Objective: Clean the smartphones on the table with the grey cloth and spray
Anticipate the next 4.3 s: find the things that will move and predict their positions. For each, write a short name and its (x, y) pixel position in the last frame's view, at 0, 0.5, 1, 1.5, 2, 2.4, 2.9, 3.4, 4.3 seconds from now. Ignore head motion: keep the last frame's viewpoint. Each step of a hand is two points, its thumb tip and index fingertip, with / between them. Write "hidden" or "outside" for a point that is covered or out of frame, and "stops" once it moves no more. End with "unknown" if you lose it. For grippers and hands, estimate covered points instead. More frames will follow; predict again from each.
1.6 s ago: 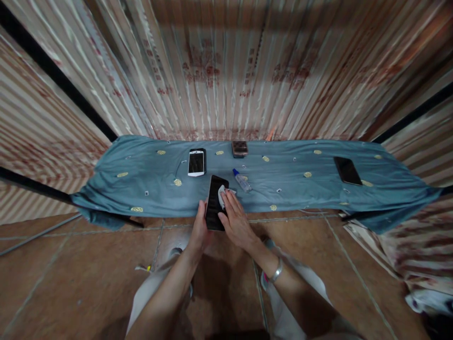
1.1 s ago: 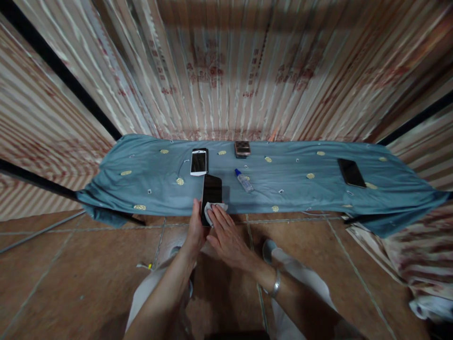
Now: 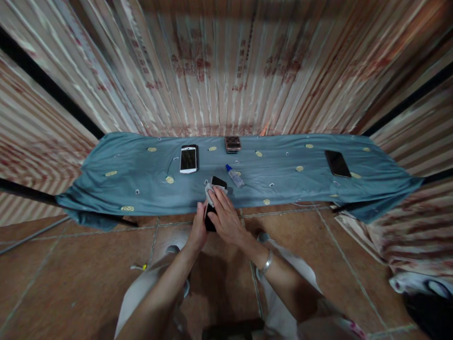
white smartphone with dual camera: (215, 202) (216, 207) (210, 202) (202, 198) (205, 199) (212, 205) (220, 213) (216, 202) (195, 196)
grey cloth: (210, 194) (219, 185) (216, 192) (206, 208) (200, 215) (212, 193) (224, 186) (225, 184) (207, 217)
left hand: (200, 200)/(214, 195) (207, 203)/(219, 196) (197, 197)/(212, 194) (186, 197)/(201, 195) (185, 198)/(214, 203) unknown
right hand: (209, 212)/(208, 190) (219, 202)/(219, 182) (216, 207)/(215, 187) (203, 230)/(201, 206) (200, 237)/(192, 216) (213, 210)/(209, 194) (226, 192)/(222, 179) (227, 191)/(223, 180) (206, 221)/(202, 209)

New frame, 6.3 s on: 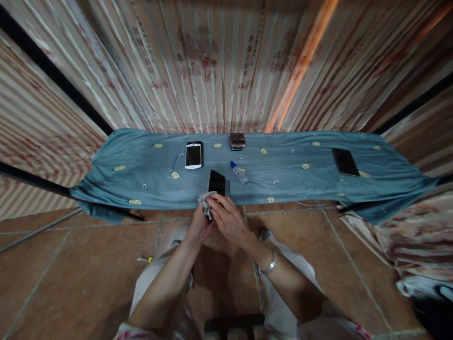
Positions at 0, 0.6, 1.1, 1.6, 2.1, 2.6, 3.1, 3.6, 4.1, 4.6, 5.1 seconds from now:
white smartphone with dual camera: (215, 192) (220, 200) (207, 191) (216, 194) (226, 206) (221, 199) (226, 189) (229, 191) (227, 194) (223, 198) (217, 198)
grey cloth: (207, 203) (226, 182) (204, 208) (212, 201) (230, 183) (225, 188) (232, 189) (238, 192) (243, 195) (240, 194) (214, 200)
left hand: (208, 196)/(213, 195) (215, 195)/(221, 191) (201, 192)/(212, 194) (207, 192)/(217, 195) (222, 200)/(226, 192) (215, 194)/(222, 188) (228, 200)/(227, 187) (232, 205)/(220, 183) (209, 195)/(233, 198) (210, 195)/(233, 199) (208, 196)/(221, 194)
right hand: (214, 209)/(203, 200) (231, 189)/(224, 178) (210, 218)/(199, 207) (218, 209)/(208, 198) (235, 189)/(228, 179) (230, 194)/(223, 185) (226, 194)/(222, 192) (233, 194)/(232, 196) (238, 190)/(236, 190) (235, 188)/(235, 188) (220, 209)/(211, 199)

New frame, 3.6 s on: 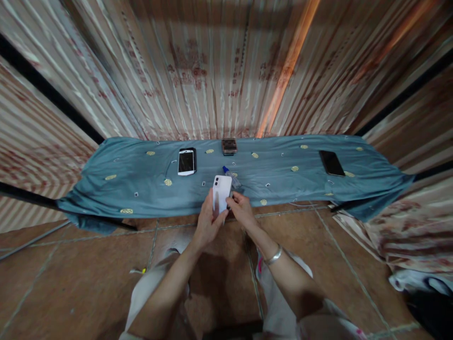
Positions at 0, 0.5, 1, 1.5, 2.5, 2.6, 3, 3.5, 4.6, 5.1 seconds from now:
white smartphone with dual camera: (222, 195) (219, 199) (216, 203) (210, 203) (224, 214) (223, 212) (223, 213) (218, 208) (213, 204) (215, 207)
grey cloth: (231, 196) (235, 199) (232, 199) (206, 206) (221, 188) (224, 189) (223, 190) (225, 190) (210, 202) (217, 196)
left hand: (225, 210)/(212, 189) (202, 201)/(226, 203) (203, 201)/(226, 204) (201, 202)/(214, 199) (217, 208)/(229, 205) (216, 208)/(228, 206) (217, 208)/(230, 210) (210, 206)/(223, 203) (206, 204)/(217, 198) (206, 208)/(218, 201)
right hand: (226, 199)/(225, 201) (229, 195)/(228, 195) (227, 193)/(227, 192) (212, 214)/(203, 205) (227, 198)/(219, 184) (228, 197)/(221, 183) (229, 196)/(221, 184) (228, 198)/(220, 186) (219, 211)/(208, 199) (222, 204)/(214, 191)

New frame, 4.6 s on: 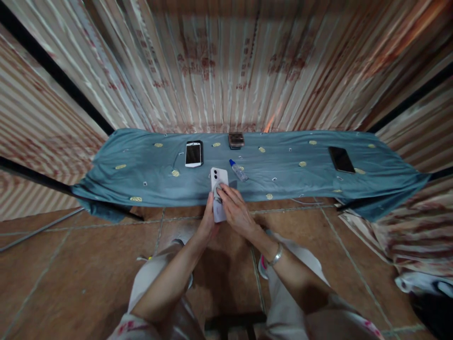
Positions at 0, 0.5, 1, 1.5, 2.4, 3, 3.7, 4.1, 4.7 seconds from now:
white smartphone with dual camera: (219, 195) (222, 198) (225, 203) (205, 192) (187, 187) (189, 185) (216, 202) (210, 194) (216, 191)
grey cloth: (217, 192) (224, 185) (228, 177) (209, 193) (190, 211) (202, 199) (224, 178) (218, 188) (225, 187)
left hand: (212, 194)/(223, 188) (212, 197)/(224, 192) (217, 201)/(229, 197) (194, 193)/(211, 185) (175, 190)/(200, 187) (174, 188)/(197, 179) (204, 202)/(226, 200) (198, 193)/(216, 185) (204, 189)/(218, 181)
right hand: (225, 201)/(215, 188) (229, 194)/(221, 181) (232, 189)/(223, 174) (217, 206)/(205, 190) (198, 220)/(183, 209) (211, 207)/(200, 193) (225, 185)/(219, 174) (221, 194)/(213, 183) (226, 193)/(220, 183)

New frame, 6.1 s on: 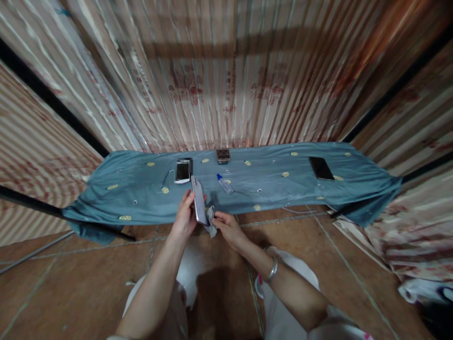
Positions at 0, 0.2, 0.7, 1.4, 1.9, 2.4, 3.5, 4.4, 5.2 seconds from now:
white smartphone with dual camera: (199, 200) (197, 200) (199, 200) (211, 208) (204, 210) (209, 223) (205, 226) (208, 224) (206, 217)
grey cloth: (211, 220) (207, 229) (204, 227) (215, 214) (202, 213) (211, 198) (207, 202) (217, 202) (212, 205)
left hand: (195, 192)/(193, 188) (195, 193)/(187, 189) (199, 195)/(186, 190) (212, 202)/(201, 194) (200, 200)/(206, 203) (209, 209)/(212, 207) (208, 214)/(206, 208) (207, 211)/(207, 204) (199, 205)/(205, 202)
right hand: (208, 219)/(205, 219) (207, 227)/(205, 227) (206, 229)/(205, 226) (215, 214)/(208, 208) (208, 225)/(199, 210) (216, 210)/(209, 194) (213, 214)/(201, 204) (219, 206)/(214, 195) (216, 209)/(210, 200)

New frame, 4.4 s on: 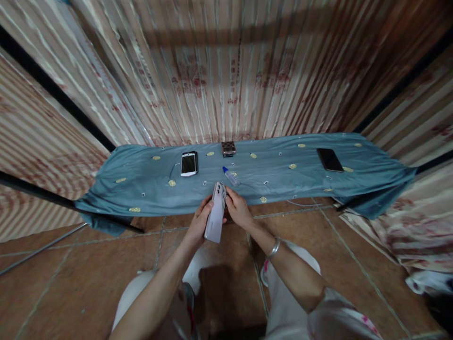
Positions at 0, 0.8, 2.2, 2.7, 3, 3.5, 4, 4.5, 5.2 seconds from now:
white smartphone with dual camera: (215, 213) (213, 207) (201, 201) (204, 198) (205, 197) (214, 203) (215, 206) (218, 210) (218, 215)
grey cloth: (223, 193) (219, 196) (211, 216) (211, 216) (214, 216) (218, 212) (220, 212) (222, 202) (219, 198)
left hand: (214, 201)/(213, 195) (206, 195)/(211, 193) (193, 192)/(201, 189) (201, 190)/(202, 190) (207, 193)/(196, 190) (213, 199)/(202, 191) (218, 201)/(207, 191) (221, 203)/(210, 193) (214, 201)/(216, 194)
right hand: (226, 197)/(220, 186) (223, 200)/(216, 191) (216, 220)/(207, 215) (213, 218)/(207, 213) (213, 214)/(209, 206) (214, 207)/(211, 202) (215, 204)/(212, 200) (218, 198)/(217, 193) (222, 199)/(215, 193)

